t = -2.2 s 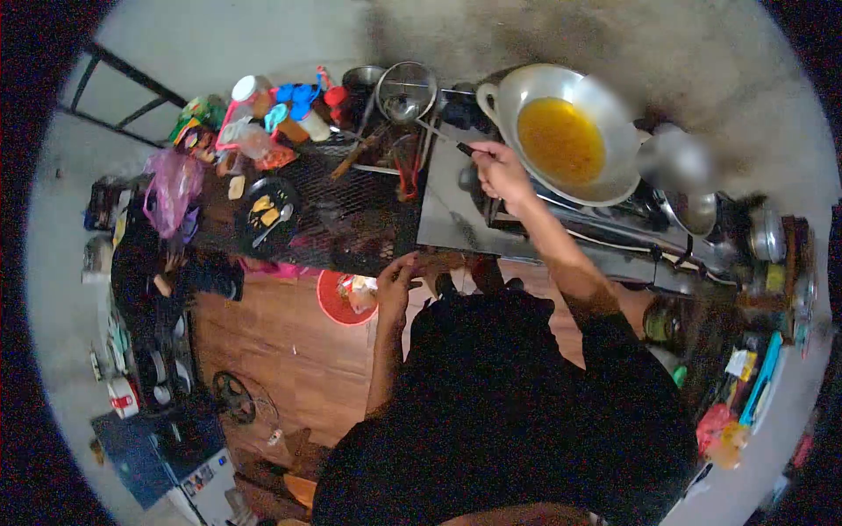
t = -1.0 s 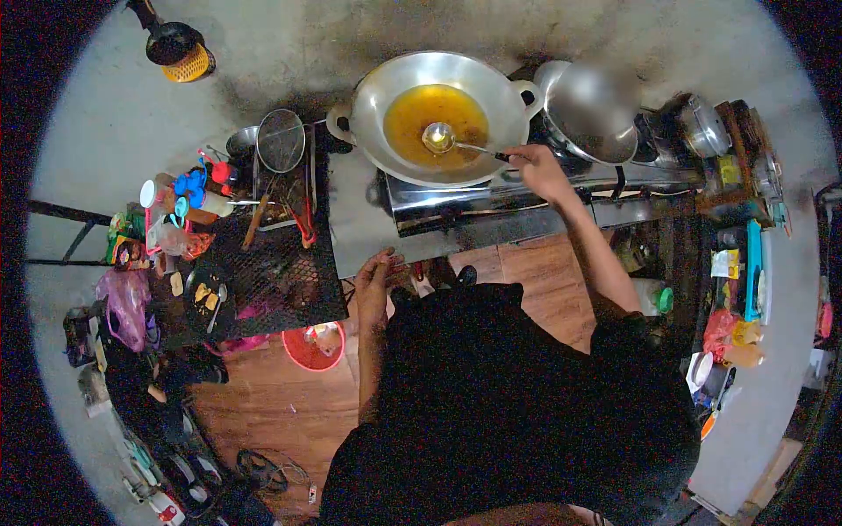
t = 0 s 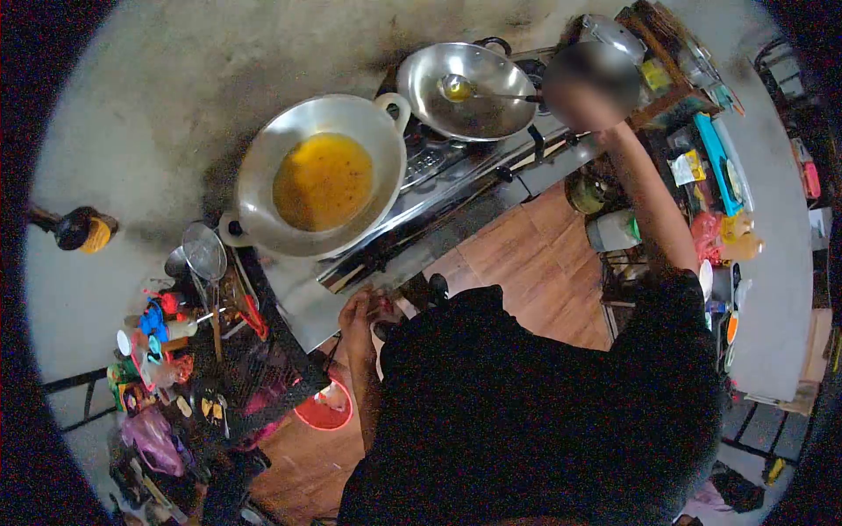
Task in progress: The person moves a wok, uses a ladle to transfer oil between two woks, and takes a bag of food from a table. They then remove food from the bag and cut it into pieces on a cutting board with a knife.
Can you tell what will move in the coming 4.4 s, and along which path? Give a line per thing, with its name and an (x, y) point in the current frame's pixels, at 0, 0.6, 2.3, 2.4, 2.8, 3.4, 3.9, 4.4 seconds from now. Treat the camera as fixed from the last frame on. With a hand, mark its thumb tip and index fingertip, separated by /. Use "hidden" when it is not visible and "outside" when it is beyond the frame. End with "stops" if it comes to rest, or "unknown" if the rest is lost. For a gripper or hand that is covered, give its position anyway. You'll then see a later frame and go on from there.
metal ladle with black handle: (455, 88) (469, 80) (446, 115) (468, 112) (451, 119) (482, 106) (479, 108) (478, 113)
left hand: (363, 294)/(370, 287) (381, 282)/(388, 275) (402, 269)/(410, 268) (404, 269)/(413, 268) (411, 271)/(419, 269) (412, 272)/(421, 271) (408, 275)/(417, 273) (414, 265)/(424, 266)
right hand: (556, 94)/(542, 98) (527, 107)/(522, 99) (528, 104)/(524, 108) (529, 97)/(520, 94) (522, 102)/(525, 108) (535, 97)/(538, 101) (526, 97)/(525, 97) (546, 109)/(545, 106)

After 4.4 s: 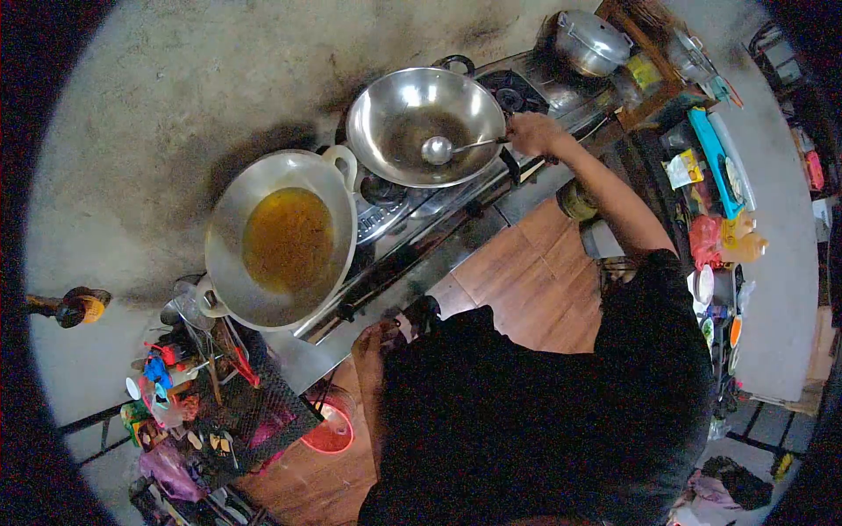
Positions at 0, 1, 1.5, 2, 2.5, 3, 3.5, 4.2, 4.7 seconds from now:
metal ladle with black handle: (437, 150) (427, 141) (428, 134) (430, 112) (240, 126) (167, 363) (239, 278) (262, 281) (262, 269)
left hand: (377, 325)/(389, 324) (373, 336)/(382, 332) (372, 338)/(381, 335) (362, 352)/(371, 347) (313, 399)/(320, 392) (289, 438)/(294, 430) (287, 433)/(294, 427) (296, 430)/(301, 423) (297, 419)/(305, 415)
right hand: (512, 137)/(512, 132) (482, 146)/(476, 136) (500, 150)/(498, 144) (510, 135)/(508, 137) (371, 140)/(368, 151) (221, 354)/(226, 360) (301, 291)/(307, 276) (318, 287)/(331, 273) (331, 275)/(340, 262)

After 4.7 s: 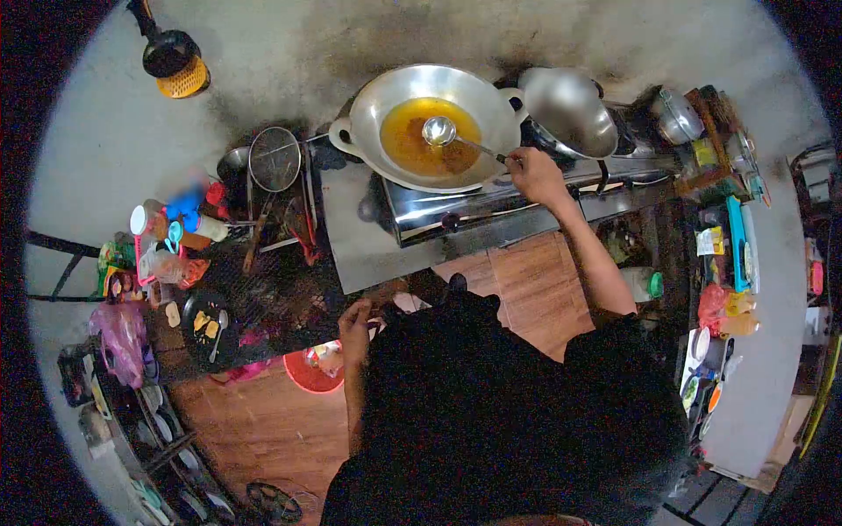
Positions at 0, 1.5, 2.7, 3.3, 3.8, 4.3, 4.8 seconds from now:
metal ladle with black handle: (438, 131) (589, 116) (558, 111) (591, 108) (595, 107) (594, 93) (576, 98)
left hand: (365, 301)/(373, 301) (444, 247)/(451, 247) (452, 246)/(455, 244) (464, 239)/(471, 239) (471, 244)/(474, 244) (456, 254)/(460, 252) (385, 283)/(394, 285)
right hand: (510, 161)/(514, 158) (627, 150)/(628, 147) (597, 141)/(598, 139) (624, 153)/(622, 143) (626, 157)/(627, 149) (621, 150)/(616, 149) (613, 133)/(605, 137)

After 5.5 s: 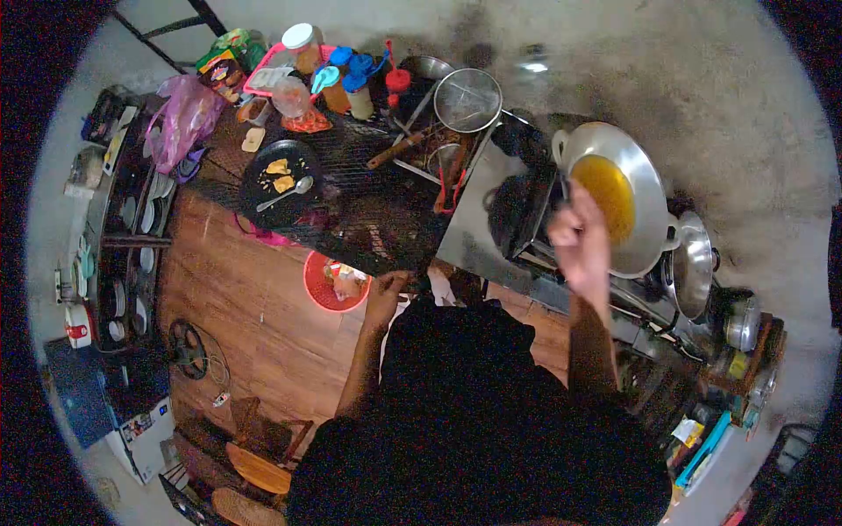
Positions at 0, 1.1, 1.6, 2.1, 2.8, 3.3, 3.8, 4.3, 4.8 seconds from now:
metal ladle with black handle: (533, 62) (448, 129) stops
left hand: (403, 274)/(411, 274) (396, 266)/(399, 265) (434, 317)/(424, 293) (452, 367)/(442, 349) (386, 336)/(379, 321) (336, 324)/(332, 312) (350, 369)/(347, 358) (345, 368)/(341, 355) (347, 358)/(348, 347)
right hand: (582, 193)/(573, 182) (460, 228)/(459, 222) (474, 260)/(440, 256) (483, 337)/(457, 332) (411, 308)/(392, 304) (372, 285)/(362, 280) (392, 312)/(382, 311) (404, 323)/(392, 319) (418, 316)/(407, 313)

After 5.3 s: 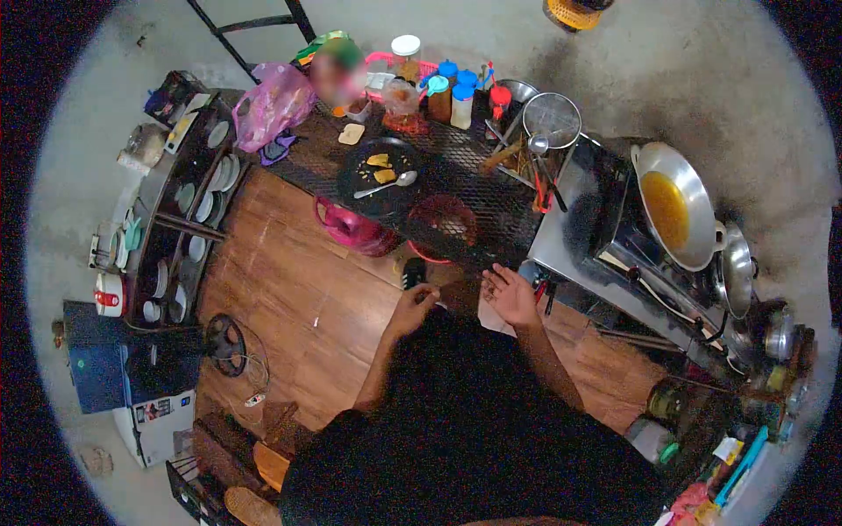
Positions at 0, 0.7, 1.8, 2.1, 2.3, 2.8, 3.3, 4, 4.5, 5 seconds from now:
left hand: (437, 293)/(437, 290) (324, 178)/(327, 181) (240, 236)/(242, 235) (223, 204)/(226, 205) (224, 183)/(226, 184) (239, 114)/(239, 113) (216, 82)/(219, 84) (210, 175)/(211, 164) (292, 376)/(310, 377) (427, 470)/(446, 470)
right hand: (508, 269)/(495, 267) (393, 208)/(399, 202) (293, 203)/(298, 200) (278, 202)/(284, 198) (286, 186)/(292, 182) (239, 127)/(244, 118) (274, 84)/(279, 79) (247, 205)/(257, 193) (276, 427)/(298, 408) (399, 515)/(412, 502)

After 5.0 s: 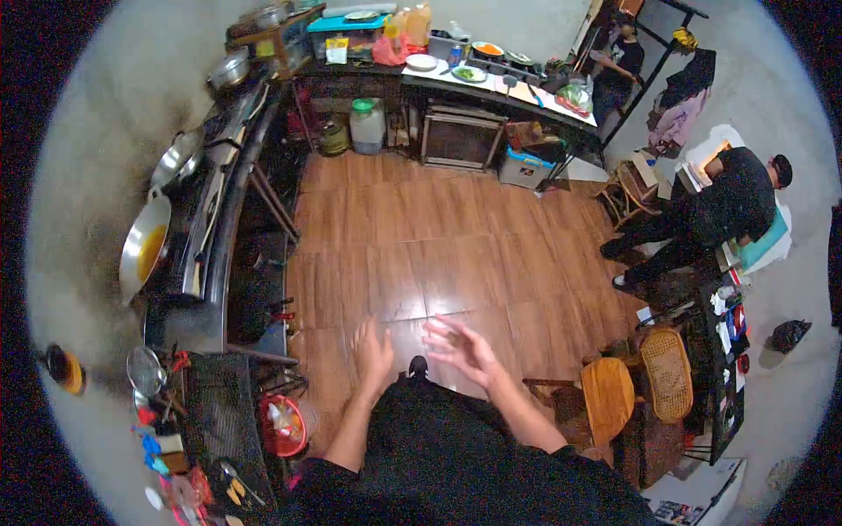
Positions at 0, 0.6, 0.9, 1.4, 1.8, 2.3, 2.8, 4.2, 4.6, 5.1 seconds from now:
clear plastic bag of vegetables: (574, 97) (574, 97) (574, 97) (574, 97) (574, 97) (576, 97) (578, 92) (581, 81) (579, 77) (582, 61)
left hand: (396, 334)/(385, 317) (467, 218)/(463, 213) (458, 155)/(453, 155) (500, 95)/(497, 95) (538, 90)/(536, 89) (569, 72)/(567, 70) (572, 74)/(569, 69) (561, 65)/(559, 67) (571, 59)/(570, 59) (569, 47)/(565, 46)
right hand: (460, 324)/(439, 322) (549, 230)/(542, 234) (527, 138)/(524, 141) (548, 118)/(546, 121) (577, 88)/(577, 90) (573, 90)/(573, 89) (582, 92)/(582, 90) (570, 70)/(573, 66) (572, 67)/(572, 70) (592, 46)/(589, 47)

